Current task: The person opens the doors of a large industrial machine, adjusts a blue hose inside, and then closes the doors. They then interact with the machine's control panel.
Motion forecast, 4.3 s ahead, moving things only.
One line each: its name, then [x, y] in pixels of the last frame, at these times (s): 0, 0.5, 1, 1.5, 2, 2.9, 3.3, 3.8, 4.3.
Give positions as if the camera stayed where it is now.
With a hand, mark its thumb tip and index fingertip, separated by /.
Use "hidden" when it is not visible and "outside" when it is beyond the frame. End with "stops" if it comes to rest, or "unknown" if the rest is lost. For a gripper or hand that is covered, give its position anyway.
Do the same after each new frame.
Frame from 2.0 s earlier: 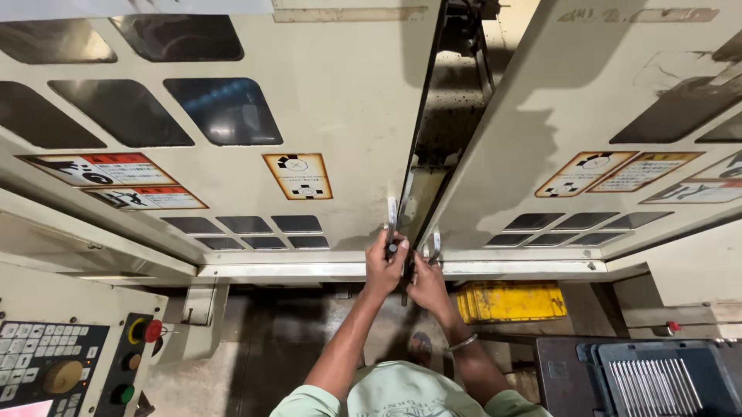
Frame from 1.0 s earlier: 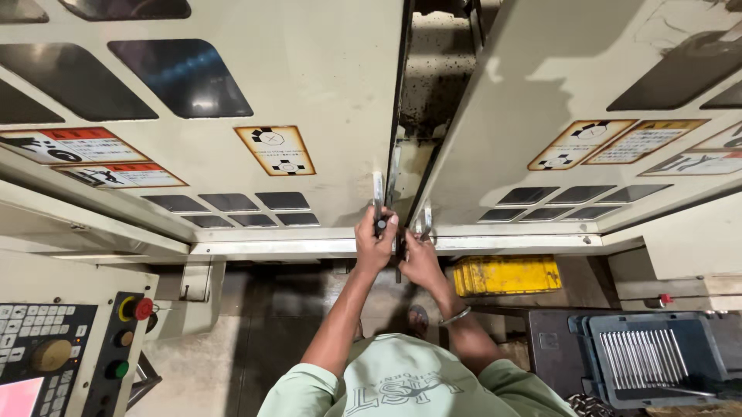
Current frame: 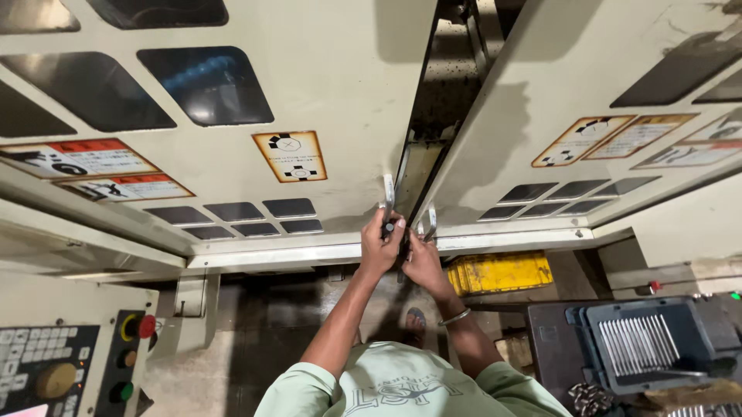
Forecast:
cream sliding machine door with windows: [226, 125] [217, 131] [248, 128] [280, 134] [277, 160] [292, 178] [297, 176] [291, 179] [284, 190]
cream sliding machine door with windows: [591, 110] [565, 127] [577, 124] [579, 124] [588, 138] [606, 148] [619, 143] [630, 138] [647, 147]
plain steel rod: [390, 229] [371, 230] [384, 223] [397, 215] [372, 217] [330, 213] [333, 212] [323, 215] [290, 220]
plain steel rod: [403, 262] hidden hidden hidden [458, 222] [480, 216] [479, 215] [483, 213] [513, 215]
left hand: [402, 220]/[396, 216] [385, 224]/[380, 221] [396, 212]/[391, 210] [408, 203]/[403, 201] [387, 205]/[380, 211] [328, 199]/[325, 208] [332, 198]/[329, 207] [325, 200]/[320, 214] [283, 199]/[283, 214]
right hand: [404, 254]/[403, 223] [388, 248]/[388, 223] [395, 241]/[398, 221] [415, 235]/[412, 215] [438, 229]/[444, 205] [471, 215]/[486, 192] [468, 213]/[481, 193] [474, 212]/[491, 189] [507, 210]/[527, 190]

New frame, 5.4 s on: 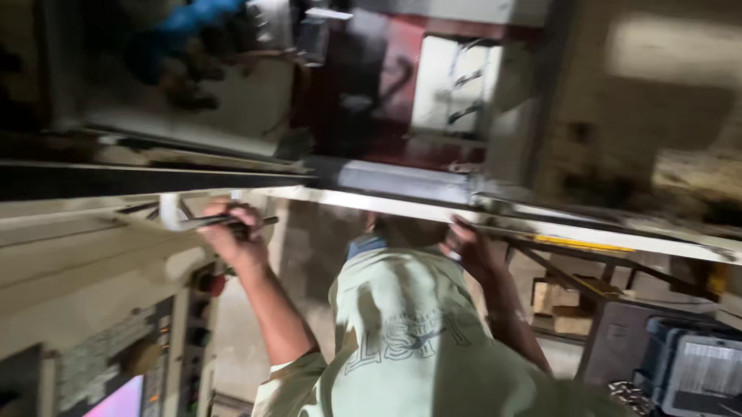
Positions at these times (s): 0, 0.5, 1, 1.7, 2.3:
cream sliding machine door with windows: [104, 197] [183, 232] stops
plain steel rod: [241, 224] [215, 219] [219, 212] [224, 202] [296, 227]
plain steel rod: hidden hidden outside [312, 2] hidden
machined steel rod: hidden [329, 7] hidden hidden [431, 101]
left hand: [202, 230]/[226, 212] [209, 231]/[230, 215] [216, 240]/[246, 230] [205, 225]/[241, 218] [309, 218]/[296, 209]
right hand: [463, 220]/[457, 213] outside outside [331, 15]/[327, 19] [429, 96]/[437, 85]

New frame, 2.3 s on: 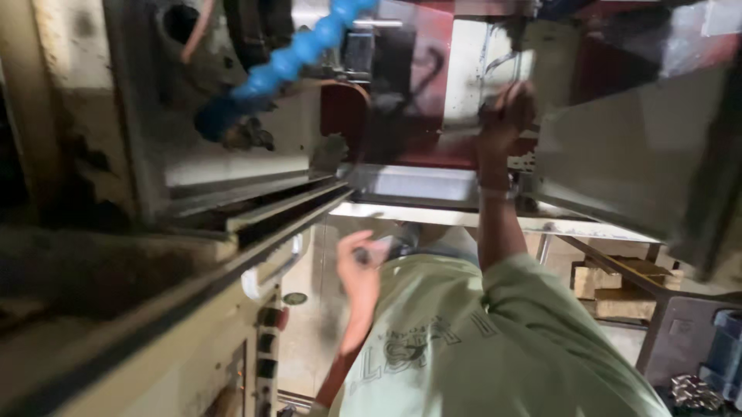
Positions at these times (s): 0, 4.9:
machined steel rod: [496, 107] [657, 210]
left hand: [377, 246]/[362, 237] [669, 210]/[659, 201]

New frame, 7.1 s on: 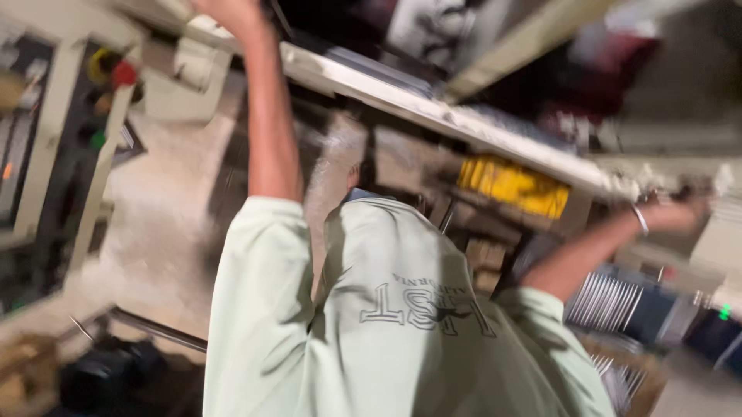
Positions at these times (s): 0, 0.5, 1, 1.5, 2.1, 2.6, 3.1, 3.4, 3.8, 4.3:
cream sliding machine door with windows: [156, 12] outside outside outside outside outside outside outside hidden hidden
cream sliding machine door with windows: [701, 174] [634, 160] outside outside outside outside outside outside hidden hidden
machined steel rod: [282, 61] [357, 61] [389, 108] [427, 215] [479, 267] [490, 313] [510, 311] [525, 314] [507, 324] [500, 348]
machined steel rod: hidden [553, 153] [506, 141] [426, 221] [483, 272] [494, 318] [516, 314] [537, 321] [516, 328] [512, 356]
small flat metal snap gauge: hidden [526, 267] [526, 267] [526, 267] [526, 267] [536, 270] [510, 252] [520, 290] [502, 311] [486, 303]
left hand: outside [381, 54]/[392, 42] [402, 92]/[416, 88] [434, 207]/[430, 201] [445, 197]/[442, 200] [543, 271]/[520, 240] [516, 246]/[516, 247] [542, 277]/[533, 283] [527, 301]/[520, 301] [509, 291]/[504, 287]
right hand: [727, 193]/[718, 179] [560, 141]/[541, 140] [496, 132]/[487, 122] [426, 215]/[427, 209] [470, 268]/[468, 268] [487, 313]/[478, 320] [514, 310]/[500, 315] [530, 318]/[526, 327] [508, 323]/[510, 333] [506, 344]/[503, 351]

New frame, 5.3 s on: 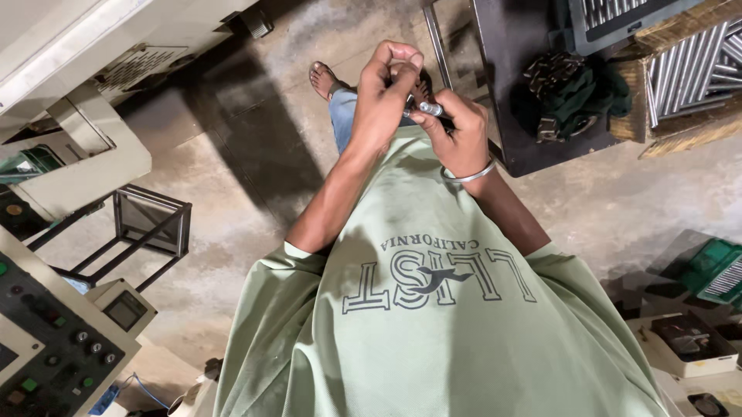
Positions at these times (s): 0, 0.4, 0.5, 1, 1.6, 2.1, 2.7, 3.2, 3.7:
machined steel rod: [420, 116] [410, 111] [410, 109] [411, 110] [417, 114] [421, 107] [437, 133] [400, 98] [405, 111]
machined steel rod: [436, 111] [430, 107] [429, 107] [434, 115] [437, 116] [437, 110] [452, 129] [424, 93] [433, 107]
small flat metal snap gauge: [408, 102] [401, 96] [402, 94] [404, 97] [413, 99] [412, 99] [361, 72] [396, 80] [397, 83]
left hand: [420, 61]/[417, 59] [418, 52]/[419, 47] [417, 51]/[417, 45] [419, 52]/[420, 47] [425, 61]/[426, 42] [421, 71]/[428, 47] [379, 41]/[378, 24] [411, 49]/[414, 40] [406, 47]/[410, 31]
right hand: [411, 111]/[430, 111] [408, 108]/[427, 106] [408, 108]/[425, 106] [408, 112]/[427, 109] [413, 115]/[428, 110] [409, 111]/[425, 105] [407, 110]/[447, 124] [402, 99]/[412, 90] [409, 110]/[417, 105]

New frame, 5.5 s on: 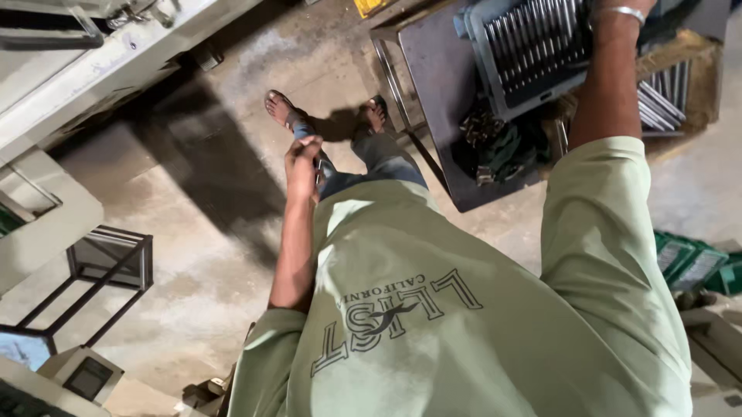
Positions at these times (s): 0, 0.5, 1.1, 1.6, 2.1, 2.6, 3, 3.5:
small flat metal snap gauge: [317, 166] [354, 119] [418, 57] [432, 76] stops
dark green patterned rag: [501, 145] [501, 145] [501, 145] [489, 148] [456, 188] [354, 127] [407, 126] [438, 146]
left hand: [317, 139]/[319, 141] [349, 101]/[356, 103] [438, 64]/[430, 42] [437, 103]/[437, 99] [443, 146]/[462, 147] [356, 98]/[372, 77] [392, 151]/[392, 105] [413, 186]/[432, 161]

